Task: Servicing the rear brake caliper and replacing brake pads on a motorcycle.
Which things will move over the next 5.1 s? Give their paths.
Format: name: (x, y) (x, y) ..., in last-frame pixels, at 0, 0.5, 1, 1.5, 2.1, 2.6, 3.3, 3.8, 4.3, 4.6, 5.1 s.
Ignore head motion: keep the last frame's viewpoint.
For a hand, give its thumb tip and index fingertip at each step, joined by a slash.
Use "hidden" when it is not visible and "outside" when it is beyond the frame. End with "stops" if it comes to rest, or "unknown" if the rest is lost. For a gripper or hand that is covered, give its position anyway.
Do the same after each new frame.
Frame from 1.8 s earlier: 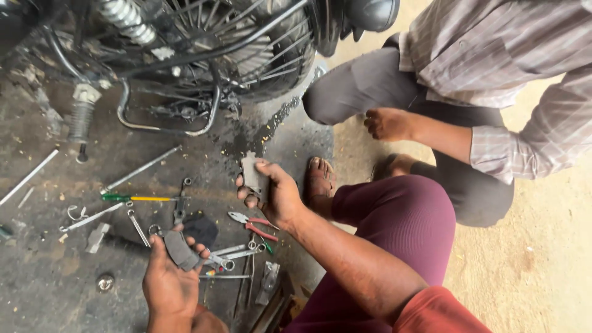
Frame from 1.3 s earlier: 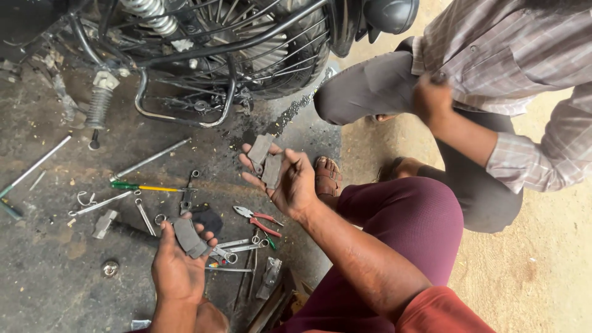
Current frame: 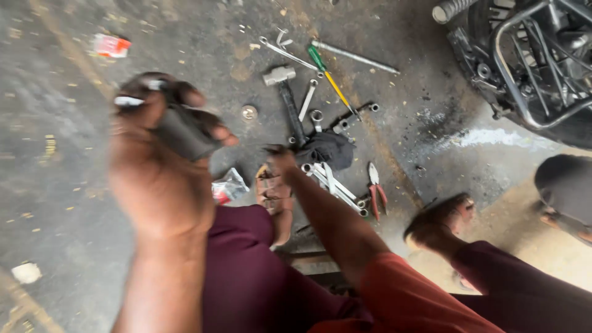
worn brake pads (pair): (275, 152) (255, 140) (234, 127) stops
new grey brake pad: (185, 132) (231, 128) (393, 185) (507, 283) outside (532, 137) (505, 146) (489, 160) (512, 160) (512, 156) (508, 136)
new grey brake pad: hidden hidden hidden hidden hidden hidden hidden hidden (529, 174) (530, 172) (528, 157)
rear brake caliper with metal bracket arm: hidden hidden hidden hidden hidden (462, 77) (481, 118) (479, 109) (463, 131) (485, 125) (481, 123)
black cloth rag: (327, 150) (320, 151) (317, 223) stops
left hand: (141, 105)/(157, 86) (215, 99)/(226, 76) (397, 192)/(403, 163) (489, 278)/(493, 257) (483, 169)/(465, 181) (460, 57)/(456, 61) (462, 92)/(456, 91) (472, 95)/(486, 96) (457, 125)/(454, 126) (477, 114)/(478, 109) (481, 111)/(481, 106)
right hand: (269, 153)/(267, 145) (320, 148)/(326, 141) (409, 204)/(385, 187) (514, 299)/(526, 275) outside (518, 134)/(524, 122) (522, 126)/(492, 127) (481, 161)/(485, 152) (512, 171)/(519, 162) (513, 167)/(521, 161) (510, 149)/(520, 141)

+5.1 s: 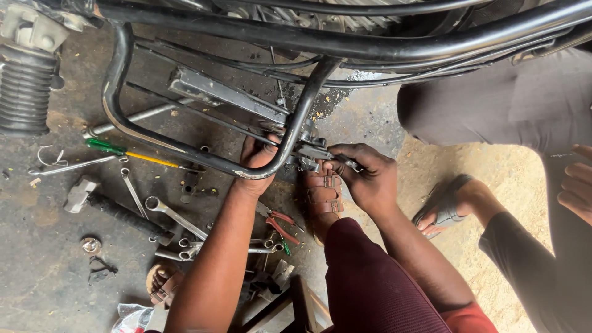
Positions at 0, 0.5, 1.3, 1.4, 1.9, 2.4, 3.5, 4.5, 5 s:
new grey brake pad: (316, 153) (322, 156) (315, 161) (317, 163) (308, 159) (311, 158) (335, 158) (304, 151) (301, 149)
new grey brake pad: (352, 165) (354, 162) (343, 174) (340, 174) (323, 174) (328, 169) (368, 176) (333, 160) (334, 158)
left hand: (275, 138)/(279, 124) (274, 141)/(276, 124) (276, 140)/(282, 116) (276, 140)/(282, 116) (274, 141)/(277, 116) (274, 138)/(277, 113) (266, 145)/(267, 126) (261, 143)/(261, 123) (268, 146)/(262, 126)
right hand: (329, 165)/(333, 151) (339, 170)/(340, 153) (329, 169)/(330, 160) (325, 167)/(326, 158) (314, 173)/(318, 155) (315, 171)/(318, 155) (349, 175)/(354, 162) (316, 161)/(315, 147) (316, 160)/(313, 143)

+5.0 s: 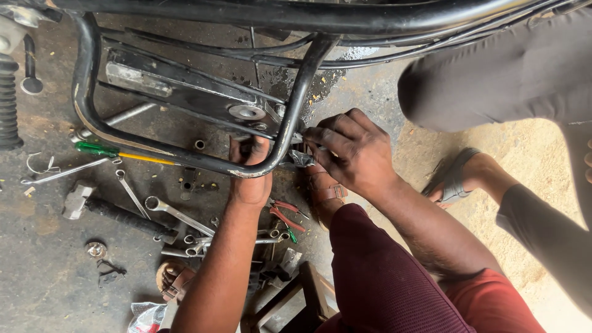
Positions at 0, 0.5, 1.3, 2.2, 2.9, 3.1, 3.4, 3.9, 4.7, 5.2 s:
new grey brake pad: (299, 140) (304, 137) (330, 141) (340, 150) (293, 128) hidden hidden hidden hidden hidden
new grey brake pad: (335, 146) (336, 144) (348, 149) (355, 153) (325, 142) (326, 140) (328, 137) (331, 134) (310, 141) (314, 135)
rear brake caliper with metal bracket arm: (276, 139) (278, 137) (267, 128) (267, 124) (265, 123) (265, 121) (266, 124) (269, 128) (265, 123) (263, 119)
left hand: (263, 138)/(256, 117) (272, 139)/(259, 119) (274, 131)/(255, 102) (273, 125)/(263, 108) (257, 130)/(245, 105) (251, 134)/(242, 103) (266, 139)/(248, 99) (271, 135)/(251, 99) (258, 140)/(249, 97) (256, 136)/(246, 103)
right hand: (316, 150)/(311, 132) (317, 146)/(316, 132) (338, 154)/(336, 131) (346, 168)/(349, 116) (300, 136)/(297, 122) (293, 138)/(288, 120) (292, 141)/(288, 129) (313, 132)/(313, 126) (320, 146)/(325, 134) (331, 139)/(328, 124)

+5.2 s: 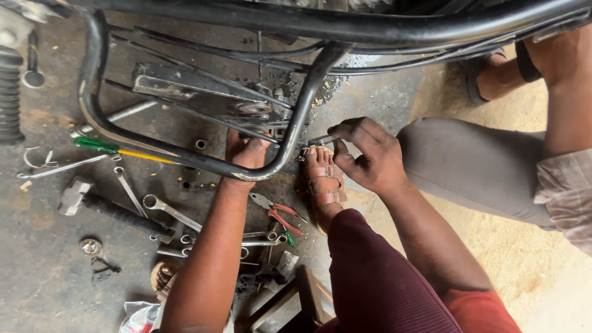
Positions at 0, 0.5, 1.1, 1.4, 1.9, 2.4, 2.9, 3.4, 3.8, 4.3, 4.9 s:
new grey brake pad: (321, 140) (304, 133) (300, 135) (300, 133) hidden hidden hidden hidden hidden hidden hidden
rear brake caliper with metal bracket arm: (269, 122) (272, 124) (271, 125) (271, 123) (277, 129) (284, 126) (283, 127) (270, 123) (267, 114) (272, 109) (269, 133)
left hand: (262, 139)/(253, 105) (237, 145)/(248, 106) (238, 139)/(246, 108) (240, 138)/(247, 105) (273, 128)/(256, 97) (278, 128)/(261, 97) (280, 127)/(279, 101) (268, 131)/(246, 107) (265, 124)/(242, 101) (269, 124)/(249, 101) (266, 131)/(261, 120)
right hand: (337, 144)/(336, 130) (318, 143)/(303, 126) (311, 143)/(303, 130) (309, 146)/(301, 132) (313, 151)/(305, 140) (310, 160)/(315, 141) (302, 161)/(307, 142) (312, 156)/(310, 141) (310, 158)/(307, 147) (343, 208)/(342, 202) (312, 261)/(309, 254)

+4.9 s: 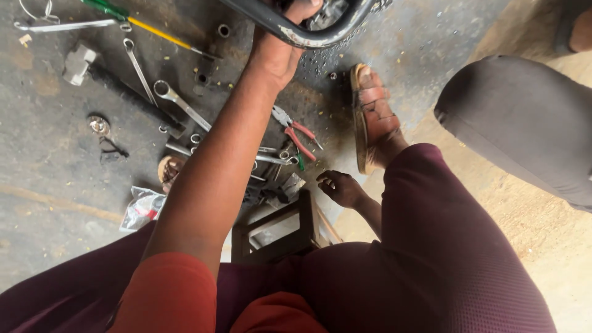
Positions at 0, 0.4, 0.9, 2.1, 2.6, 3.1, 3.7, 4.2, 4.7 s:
rear brake caliper with metal bracket arm: (314, 11) outside outside outside (355, 6) (358, 12) (356, 11) (353, 23) (365, 16)
brake pad retaining pin: hidden hidden hidden (404, 93) (418, 160) (441, 143) (504, 97) (447, 49) (415, 18)
left hand: (312, 5)/outside (311, 2)/outside outside outside outside outside outside (343, 8)/outside (352, 14)/outside
right hand: (319, 186)/(318, 180) (324, 187)/(322, 182) (359, 199)/(361, 191) (417, 86)/(405, 81) outside outside (487, 113)/(504, 98) (465, 46)/(466, 29) (446, 5)/outside

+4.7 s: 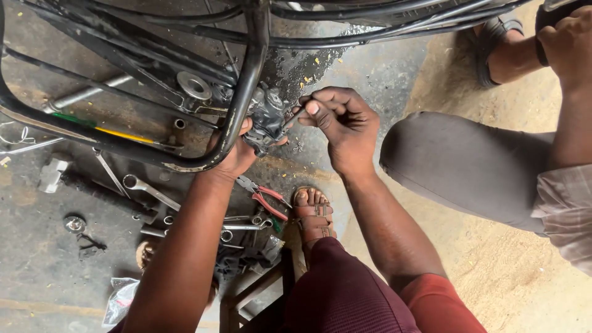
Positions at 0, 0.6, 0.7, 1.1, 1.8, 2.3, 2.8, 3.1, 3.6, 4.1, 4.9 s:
rear brake caliper with metal bracket arm: (263, 118) (259, 119) (261, 119) (262, 118) (267, 119) (268, 118) (271, 120) (275, 118) (268, 110) (267, 101) (268, 115)
brake pad retaining pin: (294, 118) (293, 119) (291, 119) (295, 116) (285, 127) (287, 127) (286, 133) (285, 132) (281, 124) hidden hidden
left hand: (250, 120)/(260, 100) (237, 111)/(257, 91) (235, 113)/(254, 84) (234, 119)/(252, 80) (247, 112)/(262, 89) (249, 114)/(260, 78) (246, 116)/(266, 101) (254, 117)/(261, 102) (256, 106)/(258, 80) (261, 104)/(254, 78) (266, 103)/(238, 98)
right hand: (314, 107)/(317, 96) (313, 107)/(315, 97) (312, 106)/(313, 97) (315, 106)/(318, 97) (298, 122)/(298, 113) (300, 119)/(300, 113) (295, 130)/(296, 122) (297, 123)/(298, 119) (285, 144)/(294, 115) (271, 152)/(296, 109) (281, 146)/(301, 99)

